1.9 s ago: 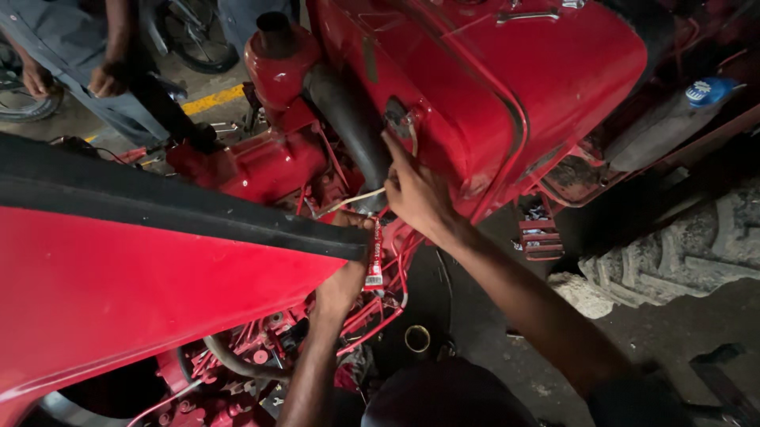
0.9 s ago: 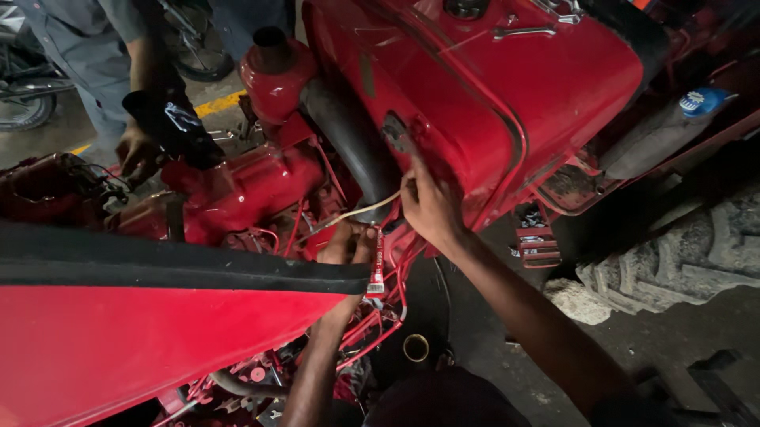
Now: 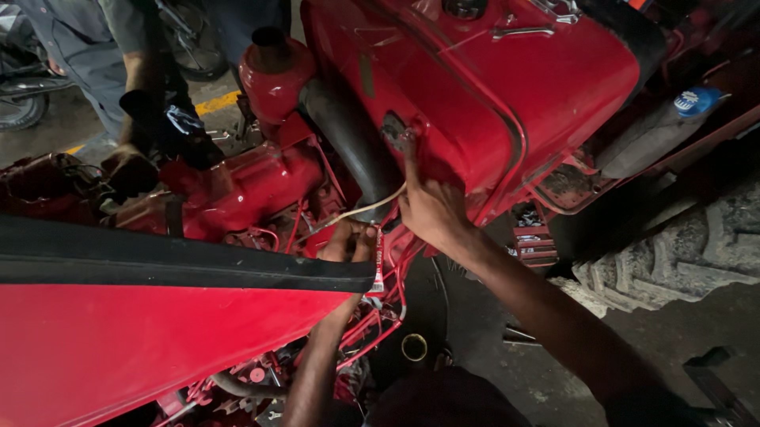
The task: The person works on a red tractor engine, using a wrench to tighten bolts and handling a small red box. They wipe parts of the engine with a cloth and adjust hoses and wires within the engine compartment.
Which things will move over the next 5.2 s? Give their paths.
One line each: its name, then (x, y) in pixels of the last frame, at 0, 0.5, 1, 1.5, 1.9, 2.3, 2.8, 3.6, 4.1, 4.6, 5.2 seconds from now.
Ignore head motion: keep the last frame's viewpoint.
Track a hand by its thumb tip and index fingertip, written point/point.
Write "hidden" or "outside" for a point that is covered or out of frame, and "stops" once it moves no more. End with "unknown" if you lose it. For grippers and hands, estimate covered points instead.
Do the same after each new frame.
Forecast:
small red sealant tube: (378, 263) (378, 262) (379, 264) (381, 263) (382, 262) (414, 239) (425, 241) (449, 230) (433, 217) (422, 216) (421, 216)
left hand: (369, 228)/(366, 235) (369, 227)/(368, 233) (371, 228)/(368, 235) (374, 229)/(372, 235) (372, 230)/(371, 235) (401, 218)/(397, 211) (413, 224)/(409, 218) (445, 211)/(439, 208) (427, 193)/(425, 207) (413, 188)/(413, 203) (412, 190)/(411, 205)
right hand: (406, 195)/(419, 137) (408, 192)/(421, 135) (410, 193)/(409, 138) (413, 192)/(404, 160) (422, 186)/(410, 148) (422, 225)/(428, 180) (428, 222)/(437, 184) (478, 200)/(451, 199) (452, 112)/(432, 120) (460, 145)/(461, 151) (491, 138)/(472, 152)

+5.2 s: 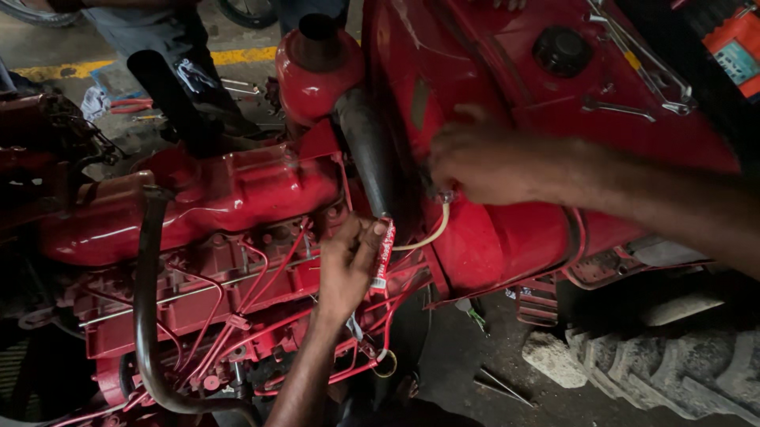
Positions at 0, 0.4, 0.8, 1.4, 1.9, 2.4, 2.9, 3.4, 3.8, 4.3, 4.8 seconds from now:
small red sealant tube: (385, 254) (383, 254) (384, 255) (382, 254) (381, 253) (383, 253) (377, 248) (375, 248) (373, 261) (366, 263) (365, 281)
left hand: (381, 226)/(377, 240) (380, 225)/(375, 244) (380, 225)/(376, 241) (379, 225)/(378, 237) (377, 225)/(374, 240) (379, 225)/(378, 237) (373, 221)/(372, 234) (371, 222)/(367, 237) (369, 240)/(369, 243) (362, 239)/(365, 243) (360, 260)/(364, 261)
right hand: (474, 186)/(451, 195) (455, 191)/(444, 200) (477, 190)/(442, 194) (482, 214)/(462, 196) (503, 244)/(483, 227) (465, 172)/(414, 132) (471, 246)/(435, 202) (462, 248)/(448, 226) (452, 261)/(438, 211) (429, 252)/(431, 185) (405, 213)/(394, 170)

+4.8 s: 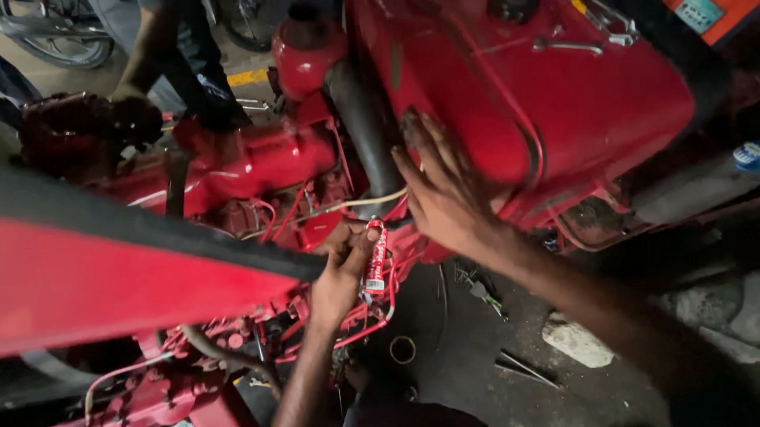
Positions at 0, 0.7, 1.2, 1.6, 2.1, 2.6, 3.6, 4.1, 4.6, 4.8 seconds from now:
small red sealant tube: (376, 256) (365, 219) (369, 140) (344, 144) (319, 168) (330, 177) (333, 206) (336, 214) stops
left hand: (371, 235)/(375, 237) (355, 193)/(359, 202) (356, 123)/(361, 129) (333, 133)/(337, 122) (305, 150)/(309, 144) (320, 159)/(325, 158) (323, 187)/(323, 185) (330, 196)/(330, 198) (334, 200)/(336, 204) (333, 198)/(335, 202)
right hand: (412, 189)/(399, 145) (427, 156)/(415, 118) (422, 163)/(409, 125) (411, 170)/(395, 130) (387, 225)/(380, 199) (386, 183)/(386, 152) (391, 191)/(391, 169) (390, 201)/(380, 182) (398, 190)/(389, 168) (394, 194)/(384, 171)

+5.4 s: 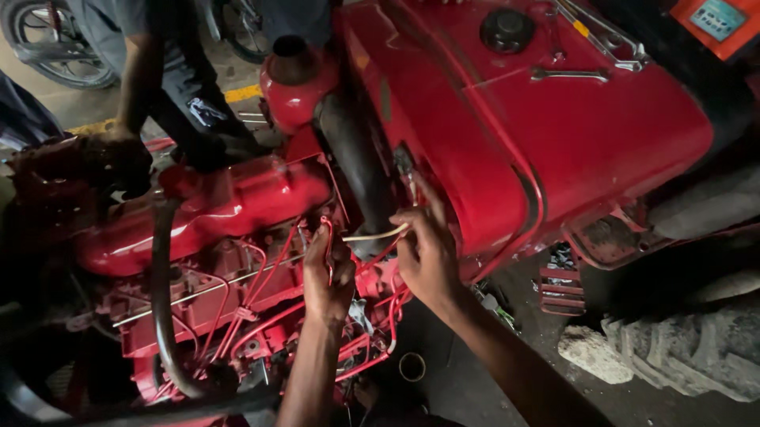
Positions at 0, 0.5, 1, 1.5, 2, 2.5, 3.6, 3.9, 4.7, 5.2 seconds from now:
small red sealant tube: (329, 249) (332, 247) (333, 247) (332, 249) (332, 251) (346, 260) hidden hidden hidden hidden
left hand: (325, 228)/(327, 232) (325, 224)/(326, 228) (327, 225)/(329, 227) (329, 227)/(328, 233) (327, 230)/(328, 235) (341, 234)/(348, 239) (369, 262)/(371, 254) (364, 260)/(363, 258) (341, 271)/(343, 276) (339, 274)/(340, 281)
right hand: (410, 234)/(400, 218) (405, 250)/(393, 237) (403, 262)/(388, 242) (398, 262)/(384, 256) (389, 250)/(379, 230) (415, 256)/(402, 212) (399, 279)/(383, 251) (401, 275)/(387, 242) (404, 216)/(423, 176) (402, 228)/(418, 187)

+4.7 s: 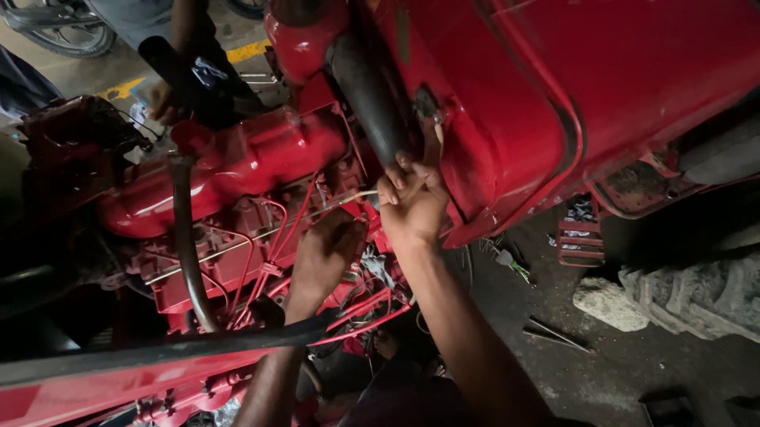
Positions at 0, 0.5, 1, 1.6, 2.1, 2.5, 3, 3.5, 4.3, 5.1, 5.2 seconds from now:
small red sealant tube: hidden hidden hidden (392, 240) (401, 241) (398, 240) (393, 245) (391, 248) hidden (452, 269) (458, 270)
left hand: (352, 228)/(356, 233) (351, 232)/(353, 238) (351, 236)/(350, 243) (391, 213)/(390, 209) (393, 212)/(402, 207) (394, 213)/(395, 206) (386, 212)/(390, 212) (384, 215)/(387, 213) (385, 219)/(391, 212) (440, 254)/(434, 269) (437, 257)/(438, 268)
right hand: (416, 167)/(435, 121) (414, 179)/(430, 134) (424, 191)/(434, 139) (410, 223)/(407, 211) (413, 219)/(410, 212) (428, 219)/(416, 195) (447, 174)/(444, 145) (463, 162)/(459, 165) (420, 206)/(446, 142) (463, 255)/(469, 207) (467, 251)/(473, 211)

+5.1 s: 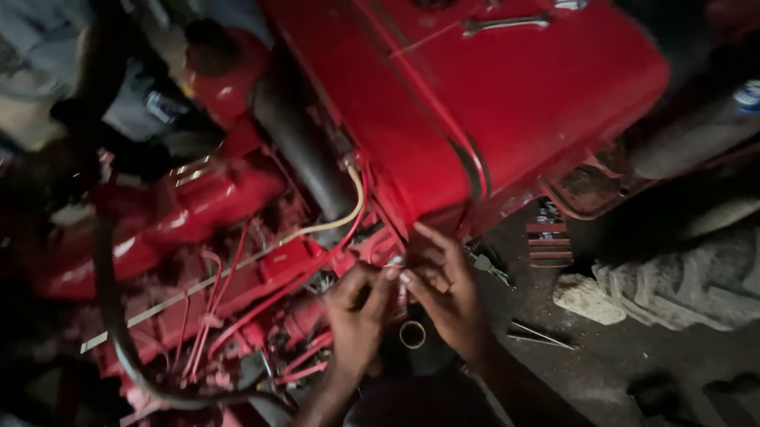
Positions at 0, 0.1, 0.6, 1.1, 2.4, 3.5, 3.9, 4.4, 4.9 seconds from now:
small red sealant tube: (400, 291) (408, 291) (452, 362) outside outside outside outside outside outside
left hand: (391, 274)/(385, 289) (388, 277)/(390, 288) (375, 362)/(378, 342) outside outside outside outside outside outside
right hand: (410, 277)/(420, 229) (416, 273)/(424, 232) (443, 343)/(429, 317) outside/(386, 420) outside outside outside outside outside

